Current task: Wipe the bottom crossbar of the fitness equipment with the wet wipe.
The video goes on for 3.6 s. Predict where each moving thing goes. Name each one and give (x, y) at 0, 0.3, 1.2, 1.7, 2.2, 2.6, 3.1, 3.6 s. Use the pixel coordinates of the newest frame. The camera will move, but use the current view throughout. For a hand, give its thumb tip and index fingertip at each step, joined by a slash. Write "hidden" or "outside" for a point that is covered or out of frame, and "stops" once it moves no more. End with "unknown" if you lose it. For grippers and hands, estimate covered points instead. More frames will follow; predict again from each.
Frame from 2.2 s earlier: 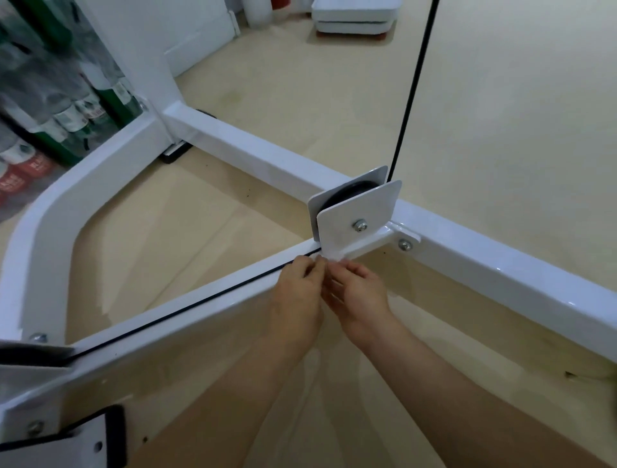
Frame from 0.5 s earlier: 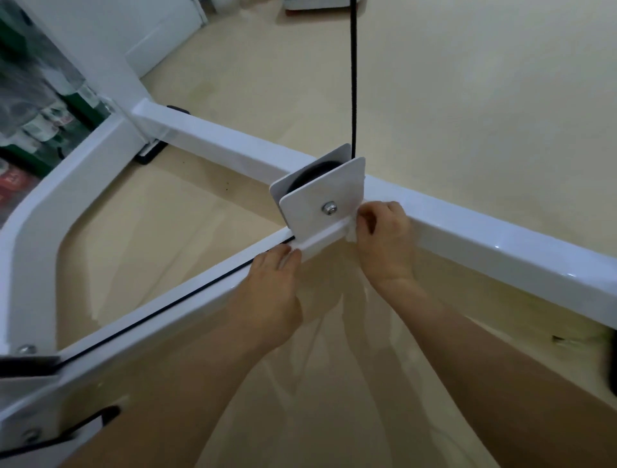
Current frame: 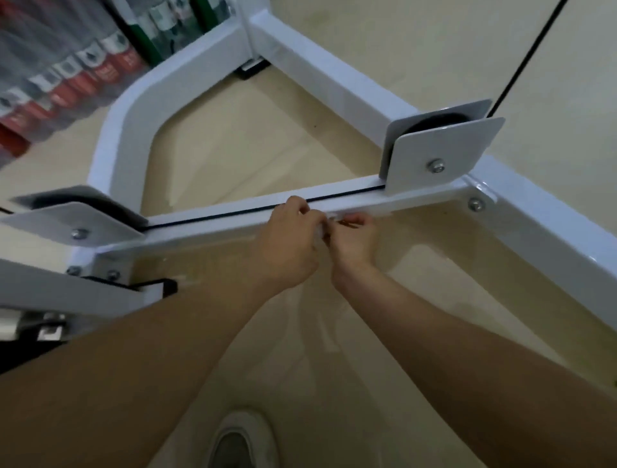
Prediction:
white wet wipe: (330, 221) (276, 232) (173, 231) (108, 260) (182, 232) (163, 214) (169, 288) (158, 291)
left hand: (305, 243)/(322, 216) (275, 282)/(277, 237) (185, 290)/(191, 253) (151, 296)/(153, 281) (160, 284)/(157, 255) (159, 267)/(160, 236) (144, 341)/(149, 318) (166, 333)/(162, 302)
right hand: (325, 226)/(340, 219) (284, 232)/(298, 221) (189, 234)/(171, 224) (152, 277)/(158, 272) (196, 237)/(200, 244) (173, 249)/(154, 241) (166, 343)/(161, 318) (169, 338)/(152, 321)

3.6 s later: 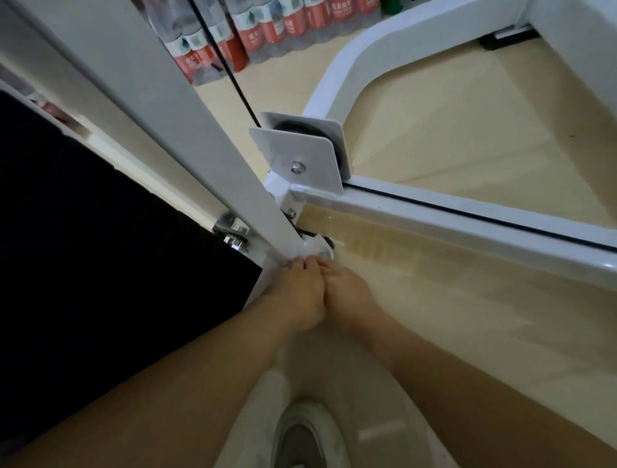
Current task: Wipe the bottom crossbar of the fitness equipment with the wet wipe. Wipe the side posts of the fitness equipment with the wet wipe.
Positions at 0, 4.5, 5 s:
white wet wipe: (317, 248) hidden (200, 121)

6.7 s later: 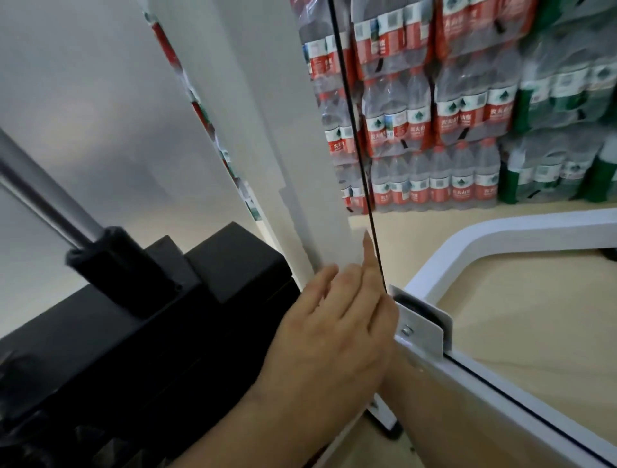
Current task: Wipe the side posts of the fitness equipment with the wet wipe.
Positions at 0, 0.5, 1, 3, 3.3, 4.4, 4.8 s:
white wet wipe: hidden hidden hidden outside outside outside (202, 42)
left hand: (367, 312)/(374, 300) (278, 144)/(272, 129) (228, 125)/(224, 76) outside outside outside (213, 43)/outside

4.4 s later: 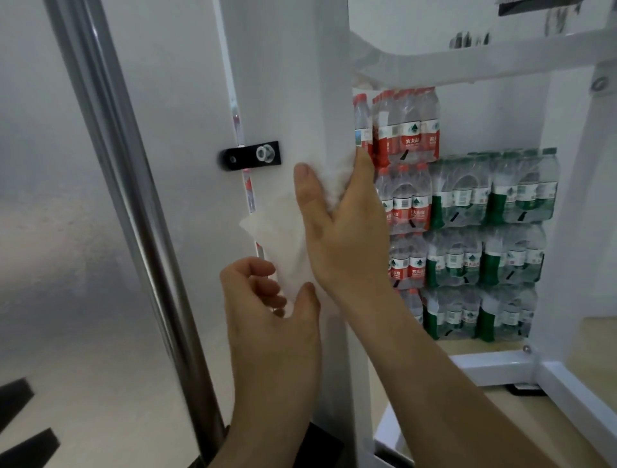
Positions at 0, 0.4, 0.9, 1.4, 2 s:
white wet wipe: (287, 232) (318, 295) (328, 312) (334, 384) (348, 387)
left hand: (313, 276)/(282, 264) (317, 290)/(304, 275) (313, 290)/(317, 283) (323, 315)/(335, 304) (359, 348)/(351, 342)
right hand: (301, 170)/(346, 143) (316, 258)/(356, 218) (323, 280)/(359, 234) (346, 331)/(337, 305) (368, 307)/(351, 341)

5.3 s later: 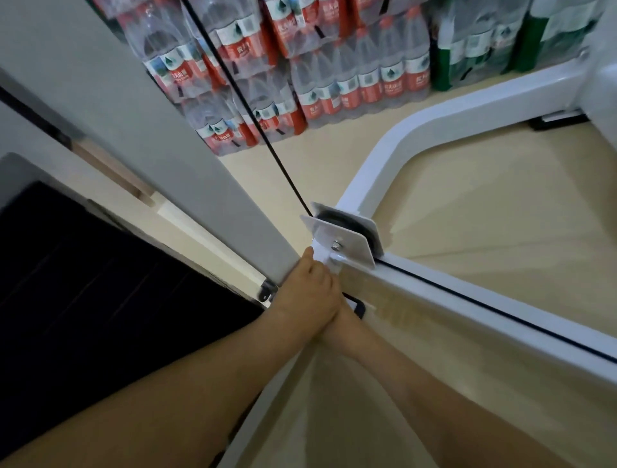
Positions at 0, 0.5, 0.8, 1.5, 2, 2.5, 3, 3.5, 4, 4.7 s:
white wet wipe: hidden hidden hidden (313, 303) (282, 274) (224, 223) (172, 185) (67, 90) outside hidden
left hand: (328, 286)/(328, 266) (326, 295)/(328, 276) (323, 324)/(332, 305) (343, 331)/(344, 323) (335, 286)/(318, 260) (280, 264)/(258, 213) (230, 258)/(178, 181) (237, 222)/(90, 99) outside unknown
right hand: (310, 312)/(313, 286) (316, 313)/(321, 295) (333, 299)/(329, 284) (320, 298)/(319, 280) (288, 265)/(266, 249) (235, 213)/(222, 199) (167, 168)/(154, 132) (51, 141)/(67, 35) unknown

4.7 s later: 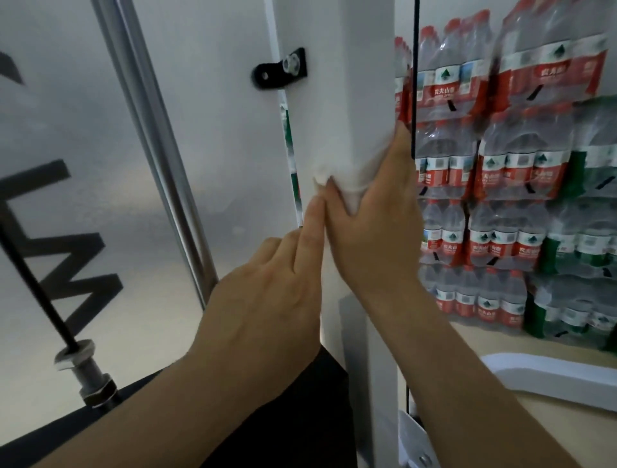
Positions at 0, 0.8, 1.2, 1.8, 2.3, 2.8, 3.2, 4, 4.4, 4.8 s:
white wet wipe: (342, 188) (341, 111) (340, 62) (323, 73) (323, 83) (312, 43) outside (345, 218) (345, 217) (339, 168)
left hand: (294, 301)/(306, 215) (285, 296)/(266, 299) (301, 226)/(322, 209) (314, 172)/(337, 145) (307, 174)/(307, 84) (319, 211)/(331, 134) (312, 13)/outside (375, 257)/(334, 182) (315, 208)/(330, 193) (319, 186)/(318, 166)
right hand: (325, 171)/(405, 130) (350, 201)/(360, 131) (311, 125)/(304, 66) (325, 181)/(322, 139) (309, 65)/(307, 79) (308, 19)/outside outside (380, 196)/(380, 170) (372, 195)/(367, 190) (352, 168)/(347, 149)

